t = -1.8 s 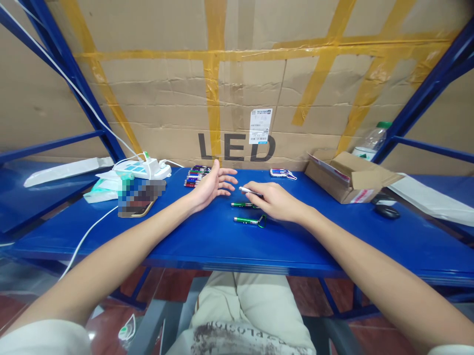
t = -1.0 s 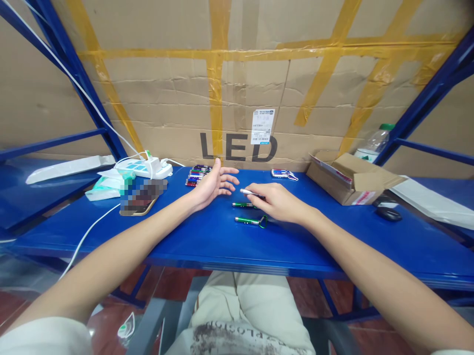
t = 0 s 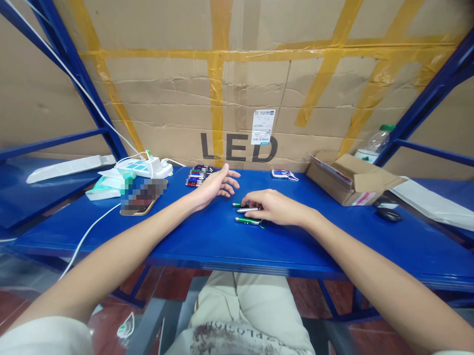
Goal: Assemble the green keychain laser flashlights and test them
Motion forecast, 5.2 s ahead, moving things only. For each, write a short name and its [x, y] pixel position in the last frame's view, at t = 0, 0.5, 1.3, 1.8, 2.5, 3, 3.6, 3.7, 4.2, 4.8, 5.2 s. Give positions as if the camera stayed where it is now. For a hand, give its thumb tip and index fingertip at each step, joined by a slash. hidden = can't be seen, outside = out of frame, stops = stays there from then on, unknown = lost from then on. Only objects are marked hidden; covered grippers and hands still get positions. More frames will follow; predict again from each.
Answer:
silver keychain flashlight: [247, 210] [248, 214] [248, 214] [248, 214] [248, 214] [248, 214] [248, 214] [248, 214] [248, 214] [247, 214] [234, 209]
green keychain flashlight: [241, 204] [241, 204] [251, 191] [251, 190] [250, 192] [250, 193] [250, 195] [250, 195] [246, 208] [248, 209] [233, 206]
green keychain flashlight: [247, 221] [247, 221] [247, 221] [247, 221] [247, 221] [247, 221] [247, 221] [247, 221] [247, 221] [250, 220] [236, 213]
left hand: [231, 161]/[240, 177] [231, 163]/[239, 175] [230, 163]/[238, 174] [222, 152]/[240, 167] [219, 152]/[240, 167] [218, 152]/[241, 168] [220, 152]/[241, 169] [222, 153]/[241, 170] [243, 190]/[235, 199] [255, 224]/[257, 211] [237, 215]/[238, 208]
right hand: [244, 214]/[242, 210] [245, 207]/[239, 204] [249, 195]/[250, 195] [249, 193]/[247, 196] [248, 196]/[247, 200] [247, 198]/[246, 201] [246, 199]/[246, 205] [247, 198]/[246, 204] [246, 208]/[242, 207] [257, 196]/[257, 204] [257, 197]/[257, 201]

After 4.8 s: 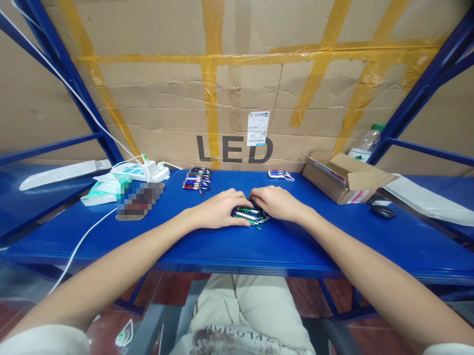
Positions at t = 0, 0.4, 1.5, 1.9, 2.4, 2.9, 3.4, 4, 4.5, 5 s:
silver keychain flashlight: [244, 215] [231, 211] hidden hidden [190, 190] stops
green keychain flashlight: [245, 210] [230, 208] hidden hidden hidden hidden hidden hidden hidden hidden
green keychain flashlight: [247, 221] [232, 215] [194, 193] [192, 193] stops
bunch of blue and silver flashlights: [277, 176] [277, 176] [277, 176] [277, 176] [276, 175] [276, 175] [277, 178] [247, 202] stops
left hand: [252, 225]/[254, 212] [235, 216]/[235, 209] [190, 194]/[192, 189] [211, 186]/[212, 183] [240, 205]/[243, 199] [238, 205]/[241, 199] [238, 204]/[241, 199] [235, 208]/[233, 200] stops
right hand: [254, 197]/[254, 205] [253, 198]/[254, 202] [254, 199]/[253, 198] [264, 189]/[263, 191] [279, 180]/[276, 169] [279, 179]/[276, 174] [278, 179]/[276, 176] [249, 205]/[248, 200] [246, 209]/[246, 204] [247, 209]/[247, 203]

